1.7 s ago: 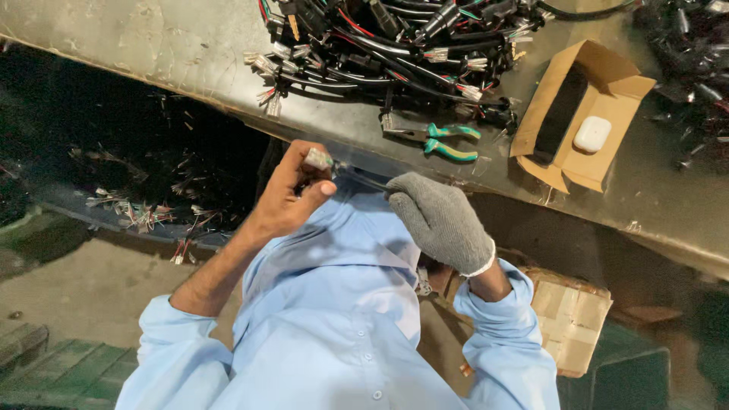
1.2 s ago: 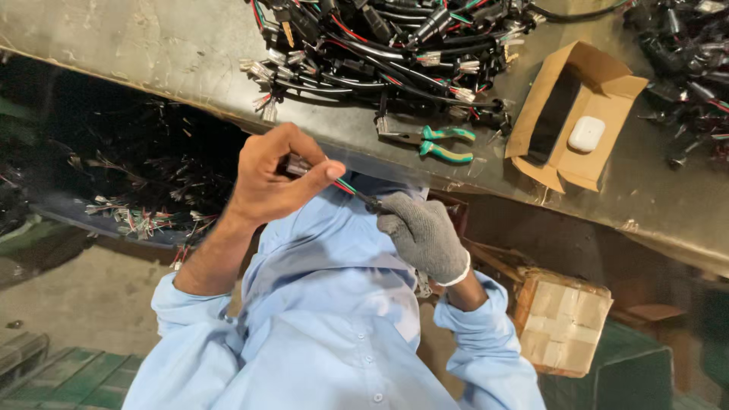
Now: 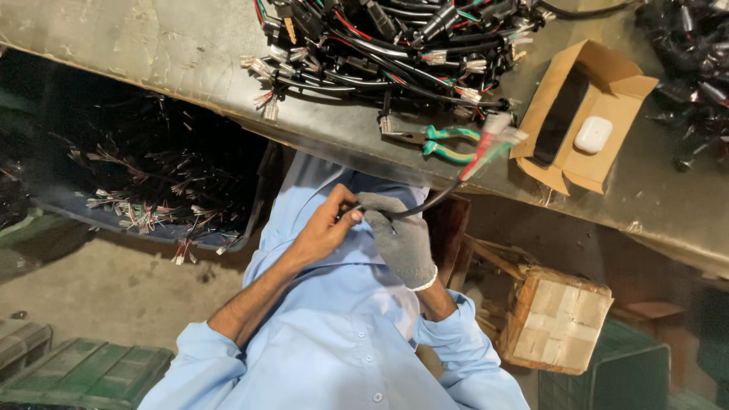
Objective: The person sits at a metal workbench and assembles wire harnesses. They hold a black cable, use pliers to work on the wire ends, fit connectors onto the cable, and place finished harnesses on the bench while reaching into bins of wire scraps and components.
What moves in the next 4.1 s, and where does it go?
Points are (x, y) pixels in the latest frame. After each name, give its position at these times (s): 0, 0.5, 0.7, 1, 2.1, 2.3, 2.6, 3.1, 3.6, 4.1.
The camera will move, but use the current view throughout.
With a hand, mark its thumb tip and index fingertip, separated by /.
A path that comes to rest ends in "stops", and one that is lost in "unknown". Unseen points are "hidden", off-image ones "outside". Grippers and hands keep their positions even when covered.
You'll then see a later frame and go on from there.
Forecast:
green-handled pliers: (431, 140) (431, 140) (431, 140) (431, 140) (431, 140) (428, 154) (426, 208) (396, 202) (387, 215) (377, 223)
black wire harness with connectors: (424, 206) (436, 192) (433, 186) (442, 206) (428, 165) (418, 125) (435, 171) (418, 167) (422, 172) (408, 158)
left hand: (365, 212)/(358, 203) (373, 213)/(378, 201) (372, 211)/(377, 200) (375, 212)/(379, 201) (368, 188)/(372, 169) (349, 157)/(351, 144) (370, 226)/(366, 193) (359, 218)/(351, 191) (361, 219)/(359, 202) (366, 211)/(353, 185)
right hand: (373, 214)/(369, 200) (376, 217)/(378, 204) (372, 214)/(379, 201) (371, 219)/(379, 209) (397, 190)/(409, 174) (408, 158)/(437, 137) (404, 191)/(403, 179) (369, 188)/(369, 181) (366, 210)/(365, 194) (362, 229)/(377, 220)

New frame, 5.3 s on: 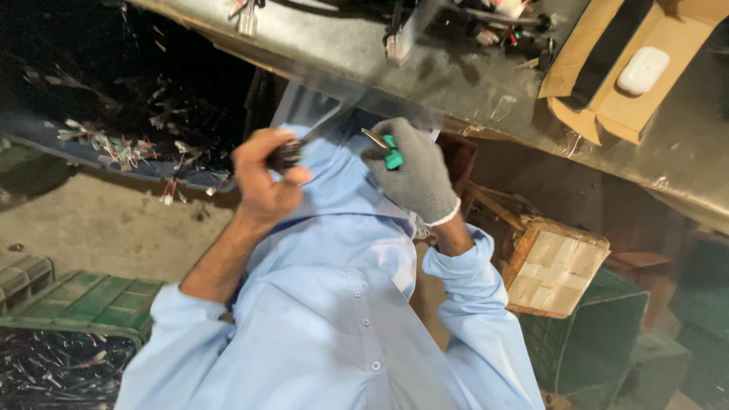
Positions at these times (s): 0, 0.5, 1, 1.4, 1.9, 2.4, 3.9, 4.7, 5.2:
green-handled pliers: (390, 151) (435, 69) stops
black wire harness with connectors: hidden hidden outside (454, 101) (370, 148) (357, 120) (429, 79) (431, 102) (430, 78)
left hand: (322, 168)/(287, 118) (253, 17)/outside outside (358, 100)/(370, 98) (336, 141)/(330, 129) (276, 66)/(258, 58) (369, 146)/(371, 126) (374, 159)/(378, 140) (357, 122)/(362, 97)
right hand: (370, 159)/(378, 131) (402, 76)/(436, 40) (395, 91)/(416, 65) (493, 94)/(442, 134) (378, 162)/(378, 147) (380, 143)/(377, 133) (363, 151)/(378, 135) (366, 147)/(374, 133) (417, 98)/(451, 63)

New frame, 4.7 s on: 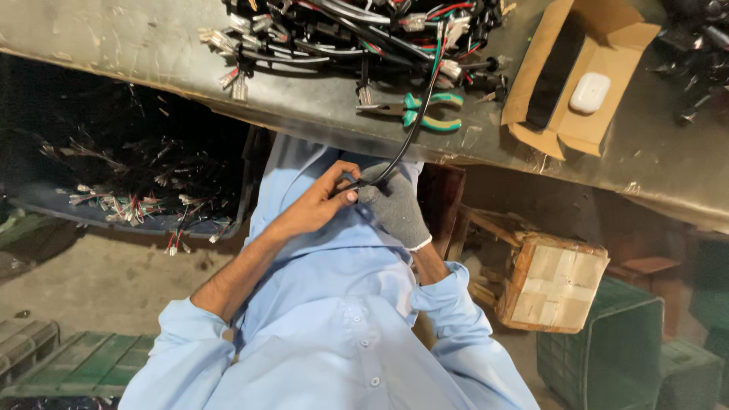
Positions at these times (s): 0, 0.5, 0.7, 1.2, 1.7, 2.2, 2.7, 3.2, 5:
green-handled pliers: (411, 110) (408, 110) (406, 178) (365, 187) (364, 196) (357, 188) (367, 187) (360, 185) (405, 121)
black wire harness with connectors: (410, 137) (405, 117) (410, 119) (400, 140) (387, 129) (387, 128) (390, 132) (390, 124) hidden
left hand: (364, 193)/(367, 175) (344, 161)/(347, 139) (355, 190)/(343, 155) (344, 203)/(338, 181) (345, 192)/(329, 165) (339, 176)/(329, 154) (342, 188)/(339, 174) (351, 180)/(336, 152) unknown
right hand: (355, 183)/(361, 169) (396, 134)/(422, 102) (392, 165)/(403, 156) (357, 194)/(351, 168) (352, 207)/(368, 199) (343, 199)/(355, 181) (350, 190)/(358, 167) (342, 195)/(353, 183) (375, 129)/(407, 100)

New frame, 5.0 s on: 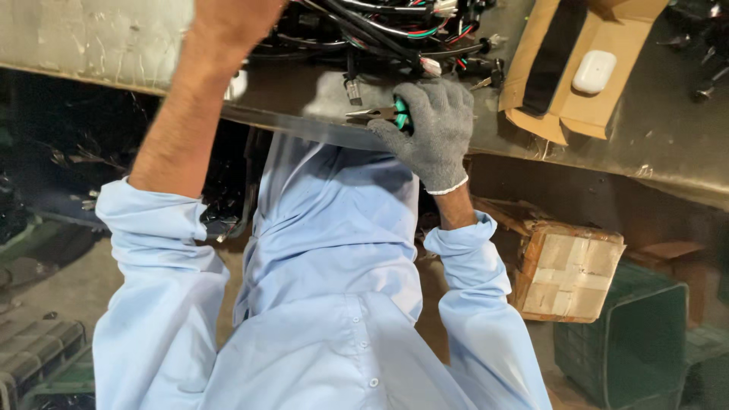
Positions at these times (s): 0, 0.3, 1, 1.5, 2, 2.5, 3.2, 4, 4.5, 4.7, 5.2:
green-handled pliers: (400, 113) (403, 112) (403, 112) (403, 112) (403, 112) (403, 112) (403, 112) (403, 112) (408, 181) (369, 186) (374, 184)
black wire harness with connectors: hidden hidden (432, 129) (356, 178) (328, 157) (429, 146) (426, 160) (414, 147) (403, 130) (408, 138) (410, 154)
right hand: (371, 122)/(401, 91) (402, 124)/(424, 81) (441, 142)/(407, 158) (373, 192)/(369, 178) (360, 176)/(360, 160) (379, 173)/(372, 162) (363, 200)/(368, 181) (371, 176)/(369, 170) (374, 175)/(397, 162) (357, 189)/(361, 170) (365, 183)/(365, 166)

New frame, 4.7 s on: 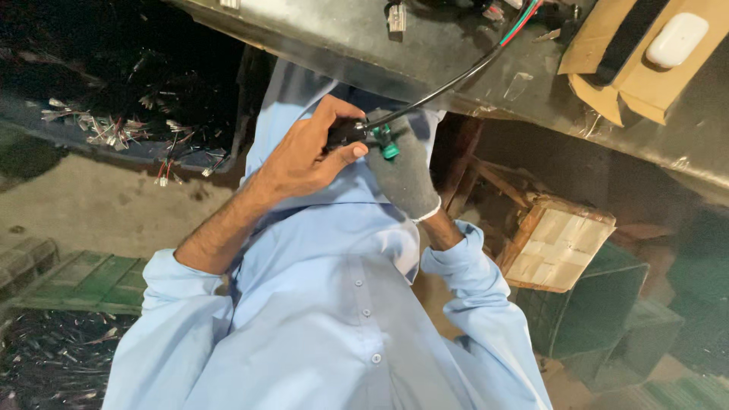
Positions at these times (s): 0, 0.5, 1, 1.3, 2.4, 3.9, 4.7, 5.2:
green-handled pliers: (385, 141) (390, 139) (377, 145) (374, 141) (383, 136) (455, 54) stops
black wire harness with connectors: (439, 91) (437, 110) (421, 84) (421, 81) (423, 70) hidden hidden hidden
black wire harness with connectors: hidden hidden hidden hidden hidden outside (363, 129) (369, 122)
left hand: (362, 148)/(353, 115) (363, 151)/(359, 126) (362, 137)/(351, 105) (354, 121)/(354, 94) (370, 135)/(350, 96) outside (320, 107)/(294, 93) (324, 85)/(292, 62)
right hand: (368, 141)/(375, 120) (377, 135)/(381, 115) (362, 156)/(381, 145) (357, 148)/(377, 141) (370, 152)/(381, 133) (430, 109)/(441, 64) (377, 152)/(378, 140) (378, 137)/(376, 116)

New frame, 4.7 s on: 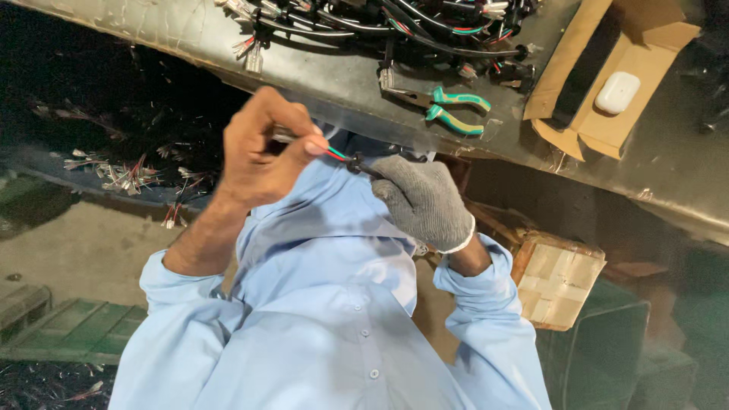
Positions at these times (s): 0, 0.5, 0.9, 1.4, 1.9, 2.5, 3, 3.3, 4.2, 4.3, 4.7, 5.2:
green-handled pliers: (436, 104) (436, 104) (436, 104) (436, 104) (436, 104) (436, 104) (429, 152) (380, 174) (373, 181) (372, 178) (367, 170) (379, 176)
black wire harness with connectors: (360, 166) (365, 158) (436, 120) (462, 153) (467, 157) (426, 144) (421, 122) (422, 127) (409, 120) (408, 119) (408, 119) (424, 133)
left hand: (323, 148)/(301, 136) (328, 127)/(302, 110) (365, 184)/(367, 156) (369, 183)/(369, 169) (368, 180)/(374, 163) (371, 177)/(376, 162) (359, 177)/(348, 133) (355, 178)/(346, 153) (362, 173)/(345, 143) (360, 169)/(348, 141) (353, 154)/(348, 130) (359, 169)/(355, 156)
right hand: (373, 187)/(374, 176) (373, 173)/(372, 155) (398, 151)/(394, 146) (380, 178)/(384, 157) (370, 189)/(382, 170) (375, 171)/(378, 159) (402, 139)/(436, 123) (359, 178)/(364, 168) (360, 191)/(376, 182) (358, 189)/(374, 183) (350, 179)/(366, 162) (357, 175)/(366, 154)

